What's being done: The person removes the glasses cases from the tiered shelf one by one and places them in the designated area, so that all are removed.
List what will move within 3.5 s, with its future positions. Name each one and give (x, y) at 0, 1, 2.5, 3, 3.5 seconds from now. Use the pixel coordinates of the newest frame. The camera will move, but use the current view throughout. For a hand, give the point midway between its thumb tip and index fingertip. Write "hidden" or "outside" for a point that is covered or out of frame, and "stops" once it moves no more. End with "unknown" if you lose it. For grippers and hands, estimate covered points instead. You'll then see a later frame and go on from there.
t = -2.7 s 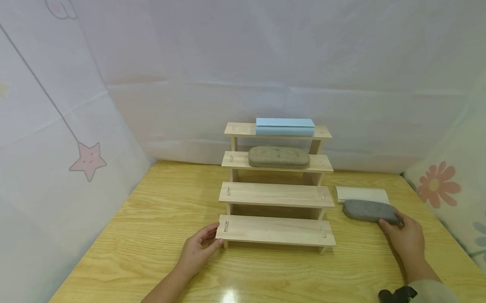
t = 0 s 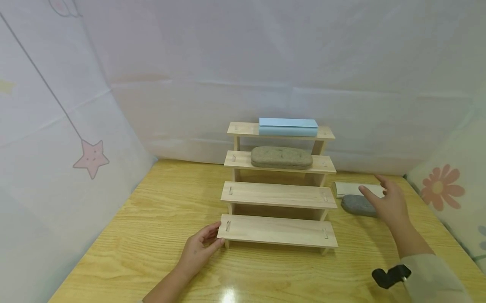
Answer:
right hand: (362, 180) (338, 161) (295, 156) (283, 154) (277, 155)

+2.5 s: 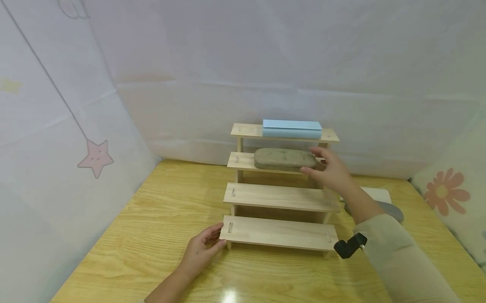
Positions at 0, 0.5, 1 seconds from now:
right hand: (298, 158) (287, 156) (281, 157)

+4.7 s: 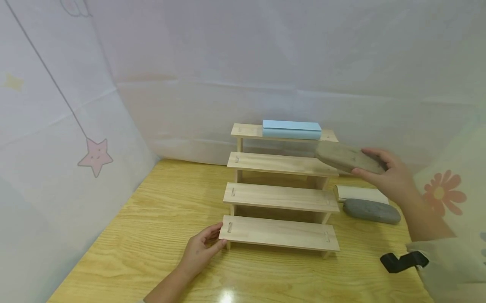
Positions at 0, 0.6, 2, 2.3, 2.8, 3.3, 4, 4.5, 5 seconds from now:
brown oval glasses case: (350, 159) (369, 169) (384, 200) (382, 209) (379, 217) (378, 223) (376, 232) stops
right hand: (351, 159) (369, 168) (385, 201) (382, 210) (381, 218) (380, 226) (376, 233) (374, 236) (374, 236)

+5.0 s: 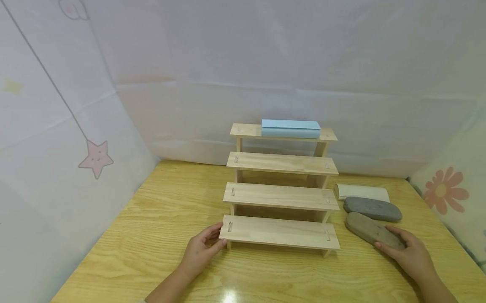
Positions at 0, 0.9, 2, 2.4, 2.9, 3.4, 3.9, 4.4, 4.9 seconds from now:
gray oval glasses case: (373, 209) (373, 209) (370, 203) (368, 198) stops
brown oval glasses case: (376, 231) (380, 230) (378, 221) (377, 219) (376, 216) stops
right hand: (375, 235) (387, 231) (388, 224) unknown

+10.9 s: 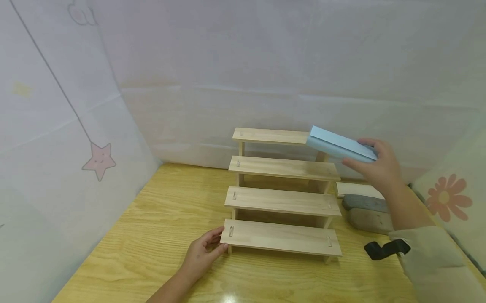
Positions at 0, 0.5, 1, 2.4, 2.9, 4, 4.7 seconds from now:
light blue glasses case: (342, 146) (359, 153) (377, 164) (402, 208) (398, 222) (388, 245) (384, 248)
right hand: (345, 149) (363, 157) (379, 167) (406, 214) (403, 229) (392, 249) (388, 252)

